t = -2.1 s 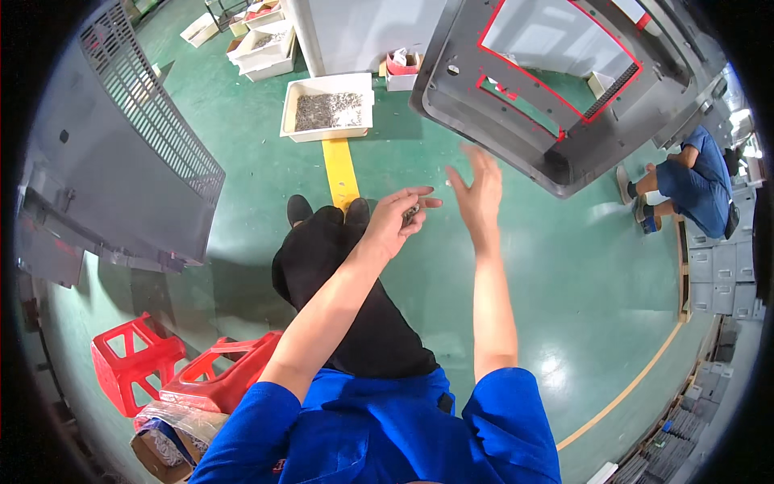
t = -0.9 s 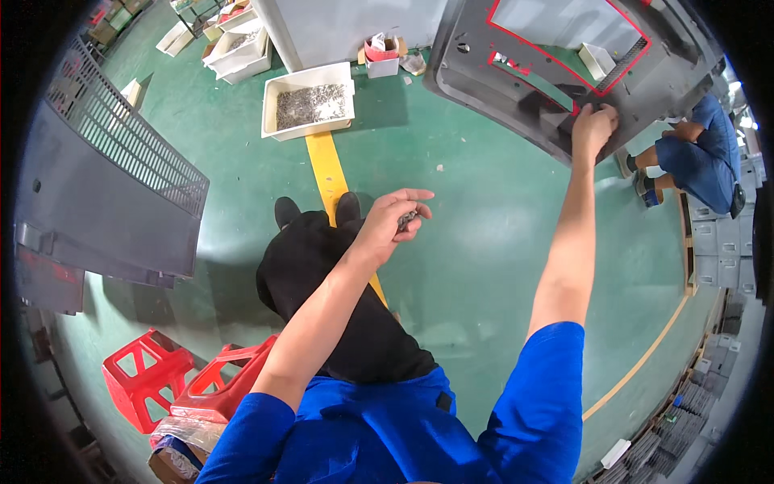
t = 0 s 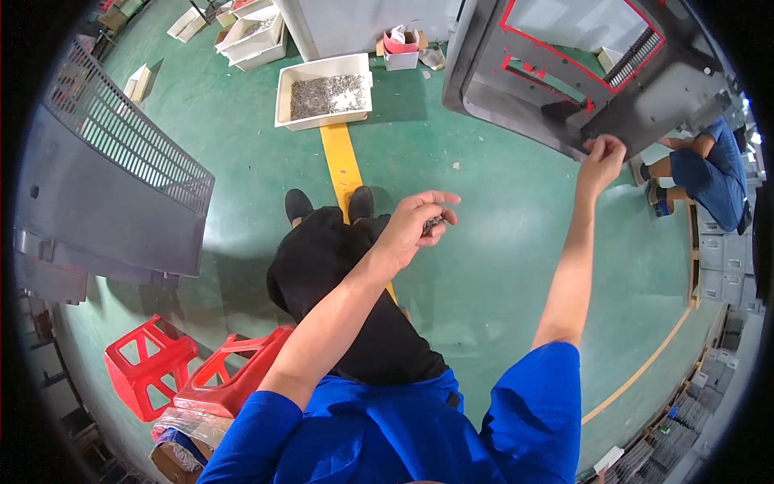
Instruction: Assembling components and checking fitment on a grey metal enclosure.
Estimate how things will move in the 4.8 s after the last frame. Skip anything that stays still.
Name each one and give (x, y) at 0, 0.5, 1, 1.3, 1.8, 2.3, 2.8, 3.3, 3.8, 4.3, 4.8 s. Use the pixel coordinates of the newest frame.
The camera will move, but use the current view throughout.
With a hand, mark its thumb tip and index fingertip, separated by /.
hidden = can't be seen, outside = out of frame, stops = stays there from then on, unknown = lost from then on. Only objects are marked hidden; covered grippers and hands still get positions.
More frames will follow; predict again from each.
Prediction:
grey enclosure with red-edged window: (578, 67) (583, 43) (582, 56) (563, 85) (564, 105) (553, 100) (538, 82) (534, 84) (562, 97) (569, 82) (582, 52)
left hand: (441, 211)/(457, 202) (444, 205)/(458, 205) (481, 201)/(492, 191) (489, 199)/(501, 162) (477, 211)/(490, 191) (463, 191)/(474, 174) (462, 183)/(473, 164) (456, 181)/(467, 164) (464, 174)/(477, 166) (456, 175)/(472, 163) (454, 168)/(471, 154)
right hand: (598, 137)/(600, 138) (562, 124)/(570, 106) (560, 152)/(558, 131) (577, 164)/(587, 148) (608, 158)/(613, 158) (571, 213)/(569, 214) (483, 130)/(481, 129) (496, 159)/(496, 154) (472, 229)/(467, 224) (459, 193)/(463, 184) (487, 188)/(484, 191)

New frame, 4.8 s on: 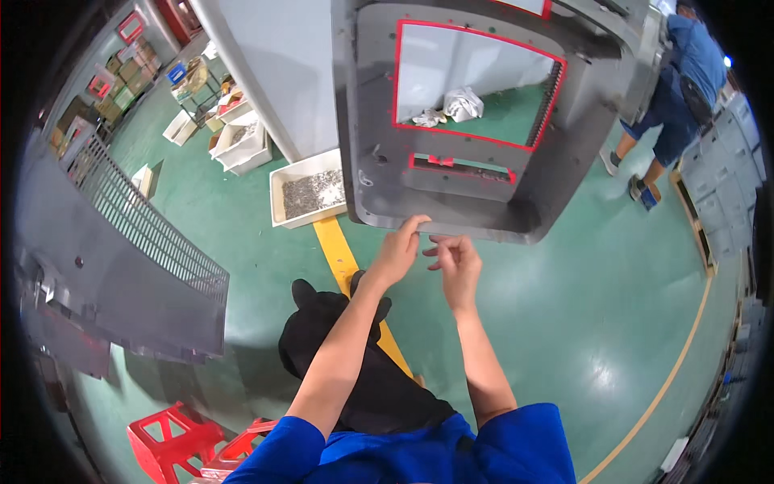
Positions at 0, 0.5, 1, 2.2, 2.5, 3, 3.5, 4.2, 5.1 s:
grey enclosure with red-edged window: (474, 103) (466, 103) (474, 95) (466, 87) (472, 84) (486, 85) (471, 72) (462, 77) (112, 298)
left hand: (415, 235)/(426, 220) (398, 228)/(410, 216) (397, 231)/(412, 216) (400, 230)/(412, 217) (400, 229)/(412, 218) (399, 226)/(411, 214) (399, 227)/(411, 213) (423, 245)/(427, 223) (328, 258)/(335, 251)
right hand: (442, 243)/(440, 246) (577, 229)/(573, 227) (557, 210)/(557, 206) (406, 250)/(411, 250) (456, 238)/(464, 235) (626, 119)/(630, 114) (619, 115)/(622, 111) (436, 227)/(443, 211) (422, 231)/(419, 208)

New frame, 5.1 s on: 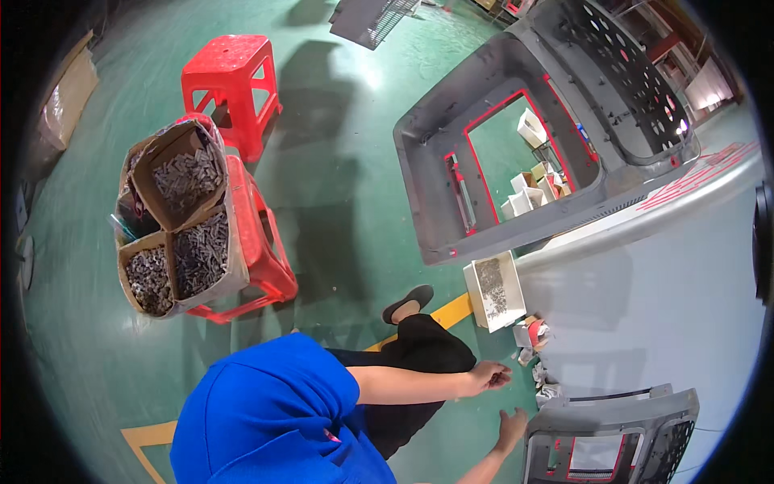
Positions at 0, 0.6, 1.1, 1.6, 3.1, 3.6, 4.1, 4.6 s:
handful of small grey plugs: hidden (448, 278) (269, 211) (188, 213) hidden hidden hidden hidden
left hand: (503, 367)/(509, 372) (456, 238)/(475, 263) (242, 177)/(275, 155) (181, 186)/(200, 208) (362, 282)/(368, 271) (444, 355)/(447, 345) (457, 351)/(463, 339) (419, 471)/(426, 467)
right hand: (501, 415)/(516, 411) (439, 330)/(444, 324) (439, 325)/(445, 316) (438, 321)/(444, 311) (396, 293)/(399, 291) (393, 299)/(397, 295) (400, 295)/(402, 293) (407, 307)/(409, 304)

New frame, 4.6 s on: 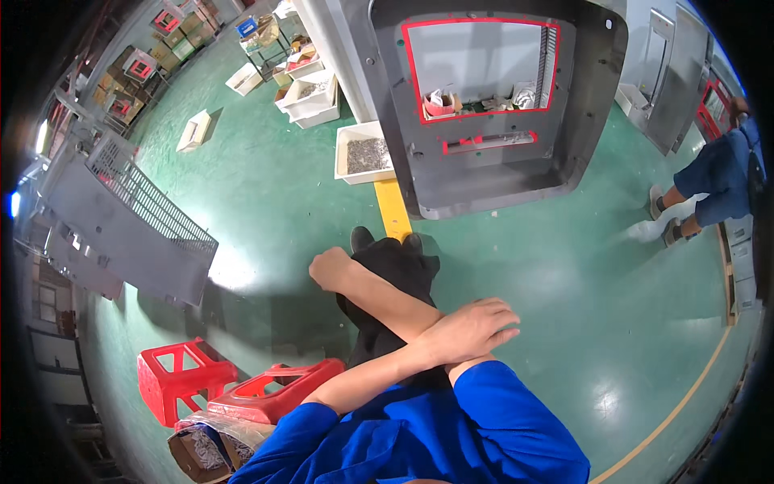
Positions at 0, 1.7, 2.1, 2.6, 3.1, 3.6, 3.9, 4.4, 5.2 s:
grey enclosure with red-edged window: (484, 85) (484, 85) (412, 66) (402, 55) (373, 53) (224, 91) stops
handful of small grey fasteners: hidden hidden hidden hidden hidden (323, 293) hidden hidden (427, 243)
left hand: (512, 335)/(514, 320) (253, 443)/(254, 438) (256, 448)/(256, 438) (255, 444)/(259, 451) (228, 441)/(236, 453) (314, 268)/(321, 282) (392, 221)/(401, 224) (404, 220)/(415, 222) (428, 227)/(438, 227)
right hand: (335, 285)/(334, 281) (335, 239)/(335, 237) (378, 207)/(384, 204) (371, 204)/(378, 202) (366, 204)/(372, 202) (324, 262)/(321, 241) (387, 243)/(392, 218) (401, 239)/(408, 216) (431, 247)/(434, 240)

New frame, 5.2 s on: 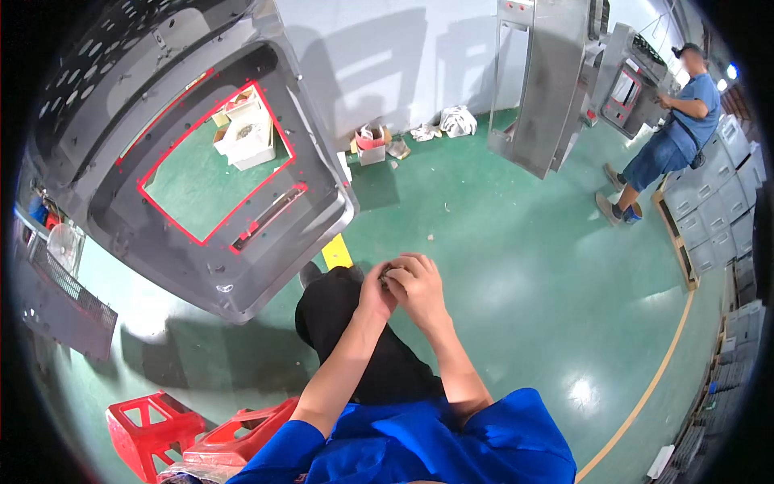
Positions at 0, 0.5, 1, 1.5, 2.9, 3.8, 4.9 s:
handful of small grey fasteners: (386, 276) (400, 270) (413, 262) (427, 255) (424, 236) (423, 225) hidden
left hand: (384, 261)/(394, 260) (395, 255)/(404, 252) (408, 244)/(418, 243) (426, 237)/(432, 235) (420, 221)/(430, 215) (421, 212)/(430, 209) (412, 207)/(430, 208)
right hand: (392, 279)/(394, 273) (528, 162)/(523, 157) (590, 101)/(591, 98) (572, 90)/(572, 89) (478, 130)/(469, 122) outside (430, 224)/(429, 218)

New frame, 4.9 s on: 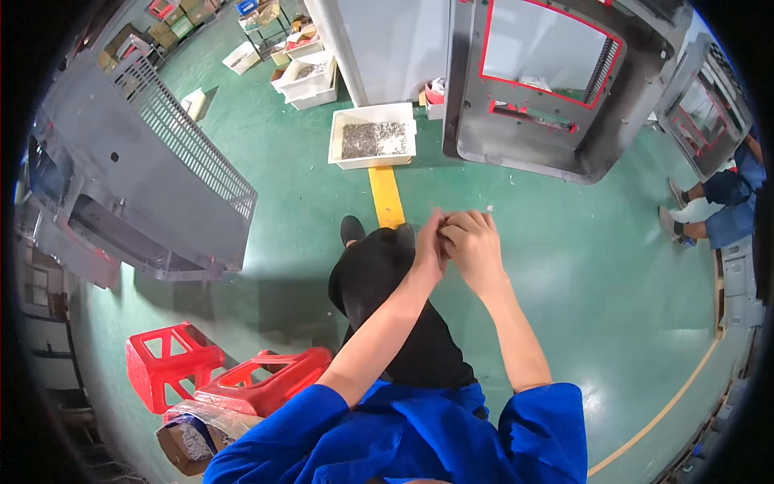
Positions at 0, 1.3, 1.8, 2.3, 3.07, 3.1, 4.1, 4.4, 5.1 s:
grey enclosure with red-edged window: (550, 67) (528, 66) (507, 62) (495, 56) (473, 29) (470, 27) (439, 42) (430, 52) (413, 79)
handful of small grey fasteners: hidden (440, 212) (454, 215) (465, 221) hidden hidden hidden hidden hidden
single small grey fastener: hidden hidden hidden hidden hidden hidden (569, 96) (564, 65) (541, 36)
left hand: (434, 211)/(457, 216) (439, 186)/(452, 185) (451, 190)/(464, 192) (469, 200)/(478, 196) (447, 188)/(457, 179) (445, 188)/(455, 178) (472, 213)/(482, 198) (474, 212)/(479, 194) (481, 208)/(473, 181)
right hand: (446, 241)/(446, 235) (492, 176)/(493, 179) (479, 186)/(488, 185) (498, 177)/(505, 179) (468, 199)/(473, 206) (467, 200)/(471, 206) (577, 104)/(584, 101) (573, 73)/(582, 66) (548, 47)/(552, 35)

